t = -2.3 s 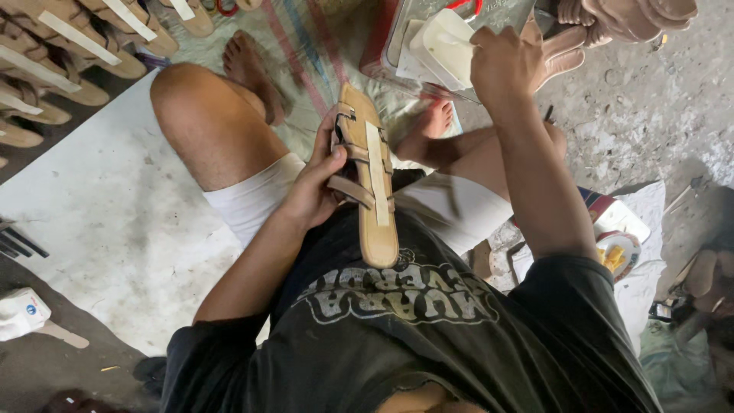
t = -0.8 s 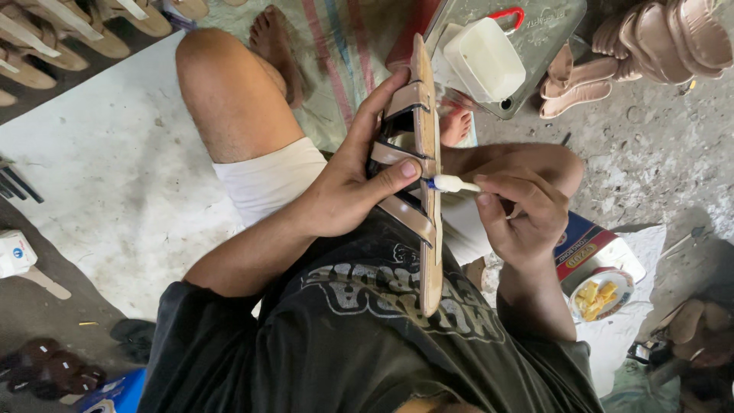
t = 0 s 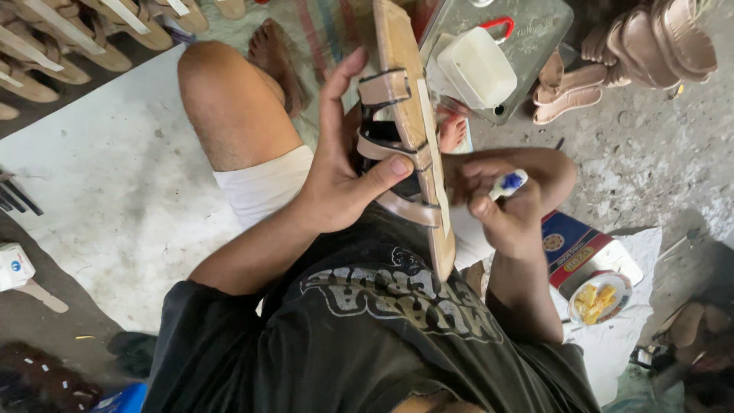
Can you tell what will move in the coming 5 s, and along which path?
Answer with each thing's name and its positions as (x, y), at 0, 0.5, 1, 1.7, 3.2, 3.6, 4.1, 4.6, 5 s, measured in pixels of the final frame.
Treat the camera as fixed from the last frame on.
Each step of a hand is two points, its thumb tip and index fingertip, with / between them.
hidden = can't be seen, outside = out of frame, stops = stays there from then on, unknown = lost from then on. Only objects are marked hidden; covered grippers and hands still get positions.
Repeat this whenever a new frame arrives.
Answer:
tan strappy sandal: (415, 140) (420, 65) (435, 88) (422, 90) (389, 75) (423, 88) (412, 119) (377, 123) (395, 107)
white and blue toothbrush: (500, 189) (495, 170) (464, 142) (455, 170) (454, 210) (487, 179) (498, 92) (495, 92) (462, 167)
left hand: (407, 163)/(353, 62) (389, 153)/(409, 117) (401, 170)/(421, 160) (405, 163)/(414, 156) (376, 132)/(402, 118) (418, 163)/(418, 131) (410, 153)/(394, 111) (385, 152)/(370, 113) (387, 149)/(368, 154)
right hand: (472, 206)/(468, 172) (444, 192)/(440, 159) (478, 144)/(488, 145) (465, 173)/(474, 169) (463, 204)/(473, 195) (467, 140)/(488, 140) (502, 112)/(507, 99) (513, 104)/(510, 94) (476, 180)/(475, 166)

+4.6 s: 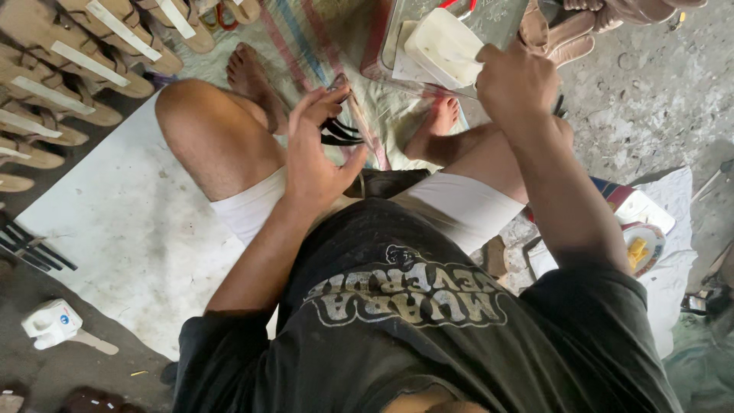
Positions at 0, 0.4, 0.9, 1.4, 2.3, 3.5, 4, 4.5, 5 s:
tan strappy sandal: (347, 120) (360, 101) (368, 102) (373, 108) (392, 147) (379, 148) (369, 131) (344, 139) (373, 137)
white and blue toothbrush: (468, 62) (441, 146) (414, 172) (420, 179) (443, 127) (429, 153) (503, 58) (469, 54) (430, 171)
left hand: (363, 147)/(338, 111) (362, 143)/(342, 153) (375, 153)/(368, 153) (381, 153)/(371, 127) (386, 178)/(391, 91) (361, 141)/(367, 63) (320, 90)/(341, 53) (292, 124)/(346, 103) (375, 186)/(344, 83)
right hand: (489, 71)/(484, 61) (458, 156)/(454, 142) (424, 179)/(423, 170) (431, 180)/(435, 174) (452, 132)/(458, 122) (439, 147)/(449, 148) (517, 80)/(516, 70) (488, 60)/(483, 54) (442, 176)/(439, 167)

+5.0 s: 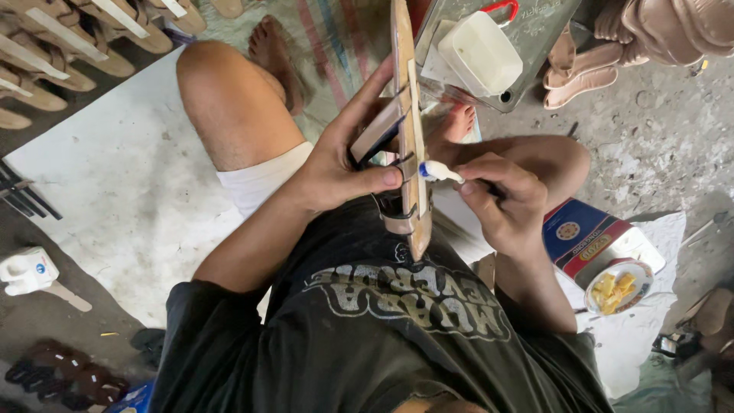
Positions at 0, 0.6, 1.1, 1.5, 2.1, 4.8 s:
tan strappy sandal: (406, 132) (415, 136) (415, 139) (416, 136) (399, 114) hidden
white and blue toothbrush: (453, 176) (450, 184) (445, 184) (447, 206) (494, 102) (507, 99)
left hand: (401, 182)/(386, 72) (407, 181)/(389, 72) (405, 175)/(388, 71) (409, 164)/(386, 60) (371, 159)/(388, 71) outside
right hand: (464, 183)/(464, 173) (469, 185)/(471, 178) (459, 185)/(462, 180) (460, 198)/(465, 192) (474, 132)/(458, 109) (468, 105)/(477, 110)

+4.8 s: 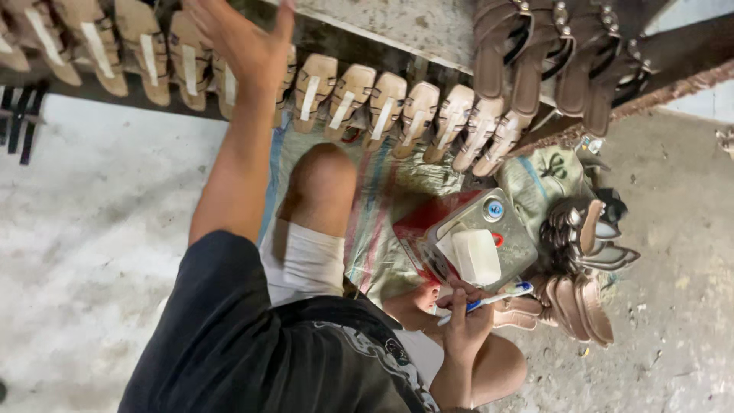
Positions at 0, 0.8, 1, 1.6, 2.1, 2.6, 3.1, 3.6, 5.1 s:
white and blue toothbrush: (487, 301) (470, 279) (493, 291) (462, 313) (466, 298) (484, 271) (485, 298) (439, 308) (446, 318)
tan strappy sandal: (501, 142) (462, 179) (474, 231) (408, 273) (393, 279) (391, 274) (394, 261) (419, 262) (423, 287)
left hand: outside (422, 216)/(412, 197) (420, 281)/(414, 261) (416, 210)/(434, 211) (404, 269)/(404, 229) (404, 306)/(410, 246) (403, 296)/(405, 239) (416, 308)/(427, 277) (416, 327)/(437, 283)
right hand: (461, 290)/(465, 297) (443, 275)/(450, 280) (447, 276)/(461, 287) (437, 319)/(436, 321) (462, 317)/(468, 310) (490, 286)/(490, 278) (495, 314)/(490, 306) (442, 324)/(447, 316) (452, 325)/(460, 323)

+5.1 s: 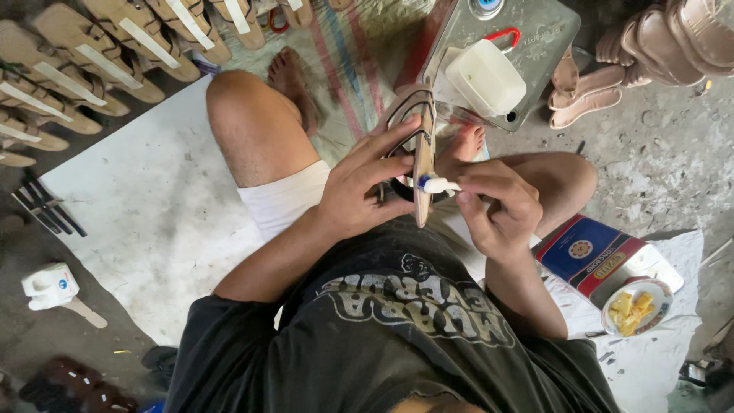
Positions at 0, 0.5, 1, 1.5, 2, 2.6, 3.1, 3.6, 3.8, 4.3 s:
white and blue toothbrush: (450, 186) (453, 194) (462, 174) (481, 143) (475, 150) (455, 177) (469, 163) (489, 146) (506, 83) (524, 106)
tan strappy sandal: (421, 155) (423, 162) (429, 162) (426, 174) (417, 189) (411, 187) (419, 191) (396, 202) (392, 206) (390, 168)
left hand: (421, 213)/(410, 161) (425, 218)/(411, 150) (428, 217)/(423, 132) (419, 190)/(436, 109) (410, 180)/(431, 104) (393, 146)/(419, 80) (402, 151)/(431, 90) (364, 143)/(394, 106) (372, 183)/(390, 131) (371, 142)/(362, 96)
right hand: (461, 189)/(468, 183) (465, 194)/(472, 190) (471, 179)/(477, 172) (489, 150)/(500, 141) (483, 154)/(493, 148) (472, 168)/(479, 170) (488, 164)/(495, 161) (506, 151)/(506, 140) (519, 89)/(517, 79) (538, 113)/(533, 104)

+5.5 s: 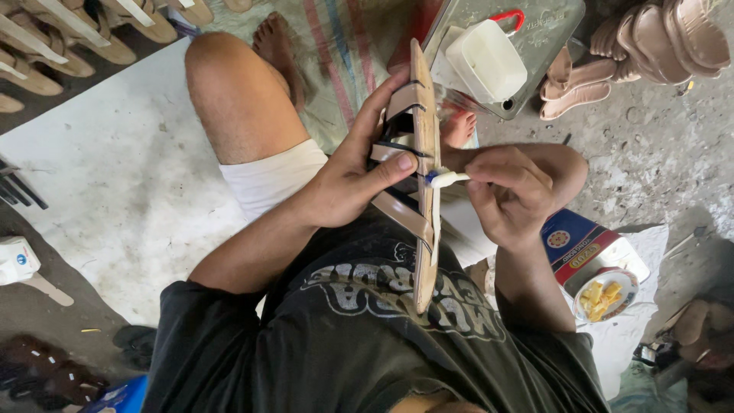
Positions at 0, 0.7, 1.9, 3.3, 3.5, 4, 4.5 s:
white and blue toothbrush: (458, 177) (467, 160) (495, 191) (454, 167) (451, 169) (457, 163) (455, 172)
tan strappy sandal: (422, 174) (427, 189) (422, 71) (422, 87) (414, 88) (411, 95) (381, 85)
left hand: (415, 161)/(398, 79) (419, 181)/(413, 94) (370, 150)/(401, 98) (402, 174)/(410, 166) (398, 163)/(414, 153) (399, 166)/(413, 151) (397, 160)/(409, 140)
right hand: (471, 175)/(476, 171) (479, 169)/(485, 163) (429, 198)/(430, 166) (470, 162)/(476, 165) (469, 165)/(477, 164) (478, 164)/(483, 163) (474, 176)/(478, 171)

